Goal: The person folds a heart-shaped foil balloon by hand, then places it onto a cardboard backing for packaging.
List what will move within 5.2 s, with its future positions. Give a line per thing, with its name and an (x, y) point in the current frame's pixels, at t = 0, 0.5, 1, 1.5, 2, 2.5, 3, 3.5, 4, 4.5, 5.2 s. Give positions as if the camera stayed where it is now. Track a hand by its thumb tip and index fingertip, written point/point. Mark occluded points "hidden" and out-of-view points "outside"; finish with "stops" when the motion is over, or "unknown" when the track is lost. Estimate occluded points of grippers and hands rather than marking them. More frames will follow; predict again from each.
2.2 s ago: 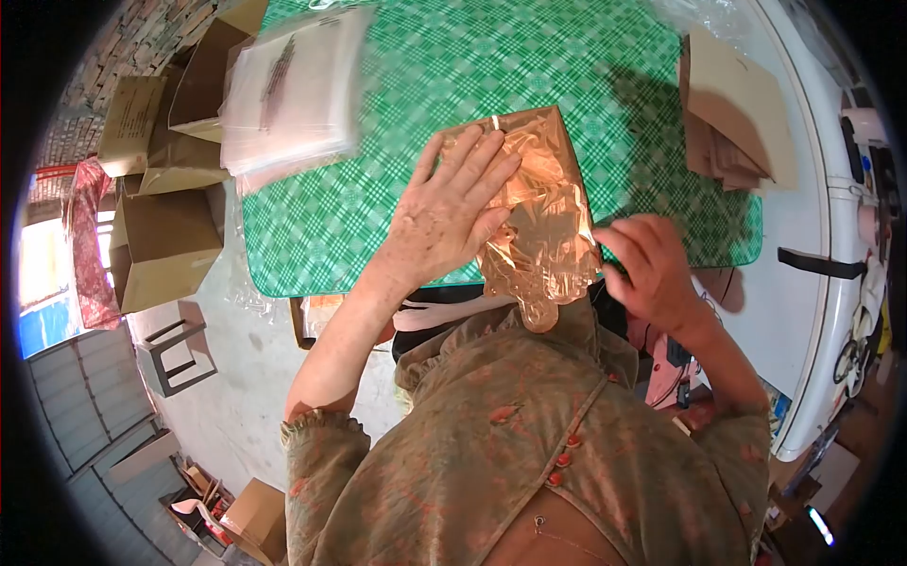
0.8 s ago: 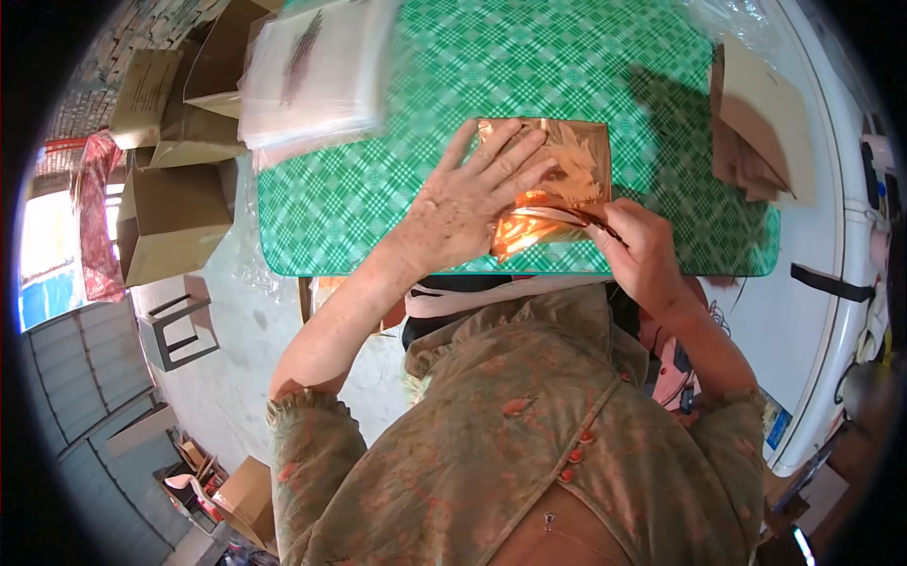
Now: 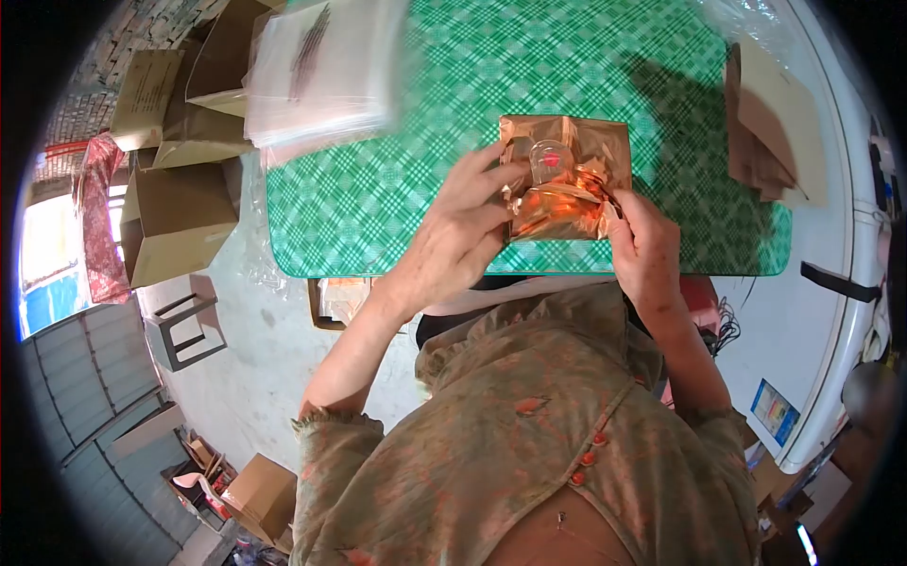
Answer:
left hand: (495, 229)/(516, 206) (520, 250)/(501, 220) (519, 210)/(504, 219) (565, 274)/(579, 214) (582, 299)/(585, 196) (583, 298)/(596, 205) (582, 298)/(597, 212) (586, 291)/(594, 204) (601, 256)/(628, 188) unknown
right hand: (612, 216)/(608, 191) (613, 216)/(608, 192) (607, 213)/(607, 189) (610, 210)/(610, 191) (610, 209)/(620, 177) (624, 224)/(638, 222) (624, 222)/(633, 221) (625, 224)/(636, 206) (619, 219)/(629, 207) (669, 251)/(675, 234) (587, 288)/(611, 220)

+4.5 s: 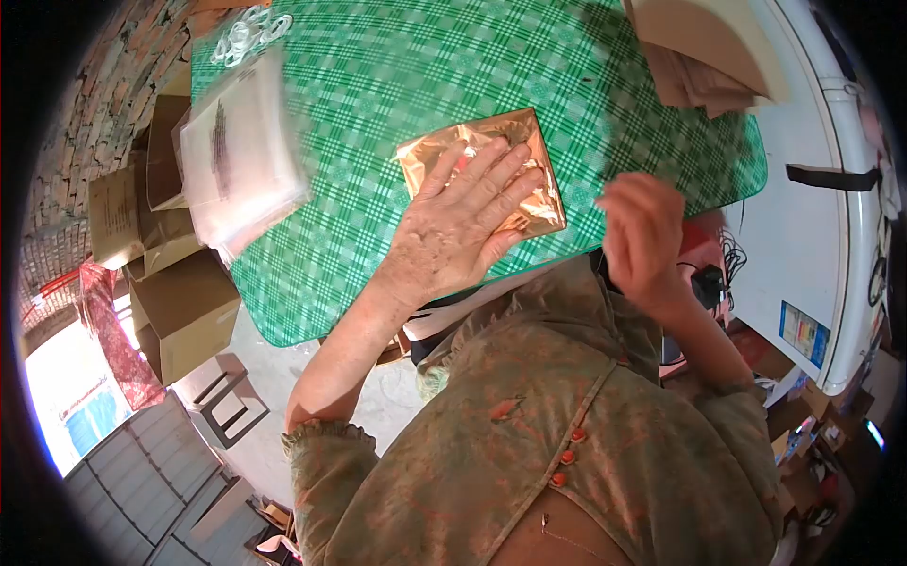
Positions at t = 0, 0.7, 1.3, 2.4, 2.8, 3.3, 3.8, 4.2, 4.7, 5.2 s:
copper foil balloon: (475, 181) (476, 182) (479, 185) (482, 188) (450, 219) (425, 205) (419, 201) stops
cardboard backing sheet: (703, 31) (703, 31) (703, 31) (703, 31) (703, 31) (703, 31) (703, 31) (710, 15) stops
right hand: (609, 216)/(605, 199) (536, 281)/(532, 208) (540, 276)/(528, 207) (594, 171)/(612, 96) (638, 54)/(647, 15) unknown

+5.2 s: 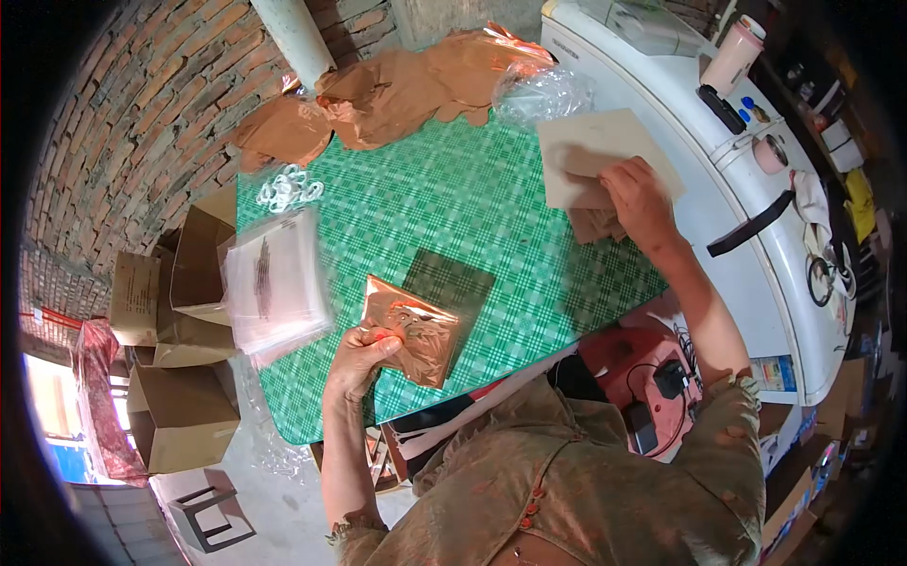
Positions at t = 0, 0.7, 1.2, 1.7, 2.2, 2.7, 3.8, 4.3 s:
copper foil balloon: (412, 333) (409, 330) (383, 338) (360, 420) (419, 439) (429, 410) (335, 370) (352, 367)
cardboard backing sheet: (608, 160) (607, 178) (538, 249) (406, 351) (406, 353) (412, 360) (440, 306) (440, 306)
left hand: (395, 342)/(398, 337) (395, 337)/(396, 334) (372, 348)/(375, 328) (360, 431)/(362, 420) (408, 454)/(410, 449) (419, 430)/(424, 424) (328, 385)/(327, 372) (343, 381)/(344, 372)
right hand: (605, 181)/(606, 176) (613, 240)/(604, 225) (561, 315)/(556, 310) (461, 311)/(438, 278) (435, 329)/(420, 287) (454, 348)/(448, 310) (459, 227)/(450, 202) (325, 189)/(323, 185)

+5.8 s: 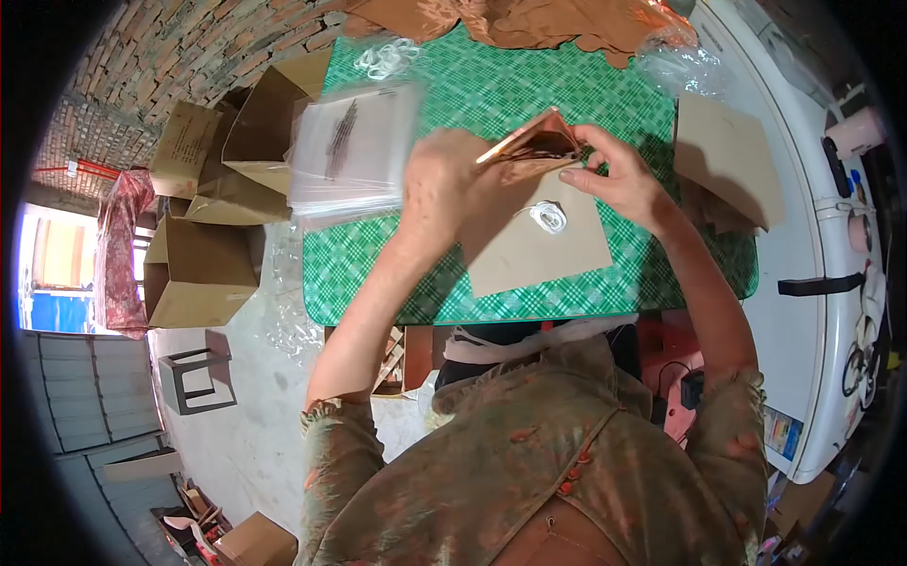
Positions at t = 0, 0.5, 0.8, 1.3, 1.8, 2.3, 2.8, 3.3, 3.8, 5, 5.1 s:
copper foil balloon: (530, 147) (536, 214) (538, 216) (535, 220) (535, 221) (540, 221) (539, 223) (531, 224) stops
left hand: (500, 172)/(487, 164) (523, 247)/(522, 232) (548, 267)/(540, 227) (464, 179)/(464, 155) (468, 174)/(470, 154) (515, 225)/(499, 171) (547, 254)/(528, 197) (543, 254)/(527, 196) (498, 227)/(486, 178) (485, 230)/(483, 208) (486, 229)/(482, 209)
right hand: (568, 175)/(560, 147) (600, 204)/(582, 184) (596, 217)/(581, 196) (586, 220)/(586, 163) (571, 226)/(578, 166) (571, 225)/(580, 165) (574, 226)/(579, 165) (523, 244)/(527, 179) (528, 239)/(528, 183) (510, 236)/(508, 181) (510, 235)/(507, 182)

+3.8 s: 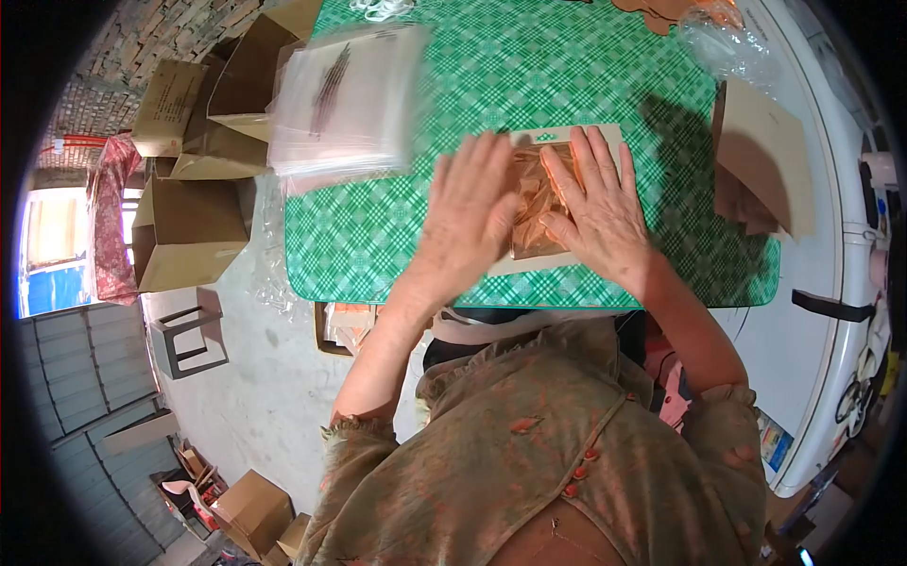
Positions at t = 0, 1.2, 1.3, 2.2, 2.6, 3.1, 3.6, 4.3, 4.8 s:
left hand: (513, 201)/(502, 141) (496, 201)/(496, 175) (497, 200)/(494, 177) (496, 228)/(503, 191) (499, 231)/(507, 194) (506, 230)/(508, 200) (495, 229)/(509, 200) (521, 196)/(523, 149) (523, 197)/(527, 148)
right hand: (545, 215)/(550, 149) (525, 210)/(528, 146) (525, 209)/(526, 147) (527, 210)/(521, 149) (525, 216)/(514, 155) (525, 222)/(506, 163) (526, 223)/(508, 176) (525, 232)/(521, 202) (534, 269)/(518, 232)

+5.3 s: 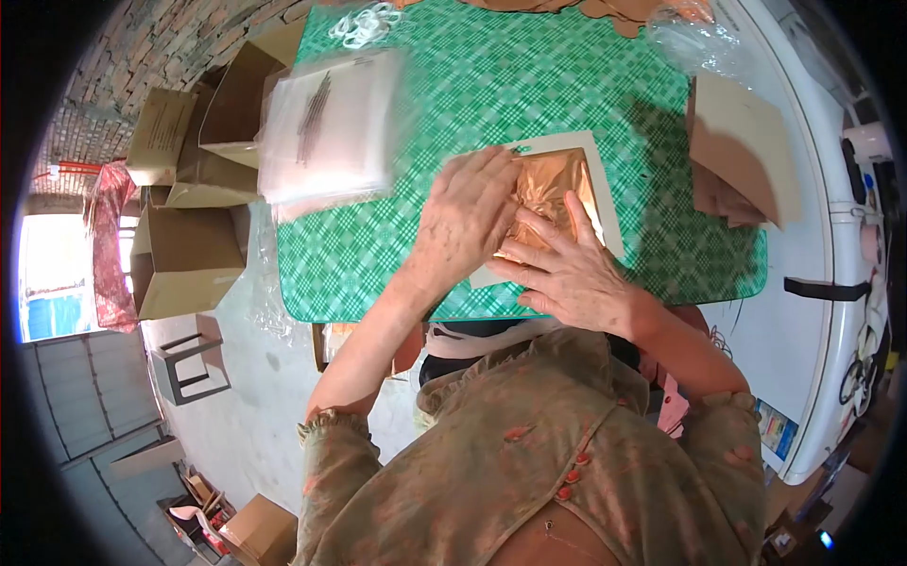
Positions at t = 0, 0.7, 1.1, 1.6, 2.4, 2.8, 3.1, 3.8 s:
copper foil balloon: (541, 208) (546, 204) (543, 202) (544, 210) (548, 296) (545, 296) (545, 299) (539, 301)
cardboard backing sheet: (536, 208) (539, 204) (535, 202) (538, 209) (539, 293) stops
left hand: (514, 204)/(521, 161) (559, 224)/(559, 166) (564, 235)/(560, 167) (562, 233)/(558, 172) (559, 310)/(558, 254) (494, 257)/(490, 188) (563, 277)/(582, 222) (569, 299)/(590, 245)
right hand: (516, 301)/(489, 263) (548, 325)/(530, 281) (550, 234)/(564, 163) (587, 190)/(599, 139) (558, 323)/(546, 297) (566, 310)/(528, 318) (563, 310)/(528, 311) (594, 300)/(568, 288)

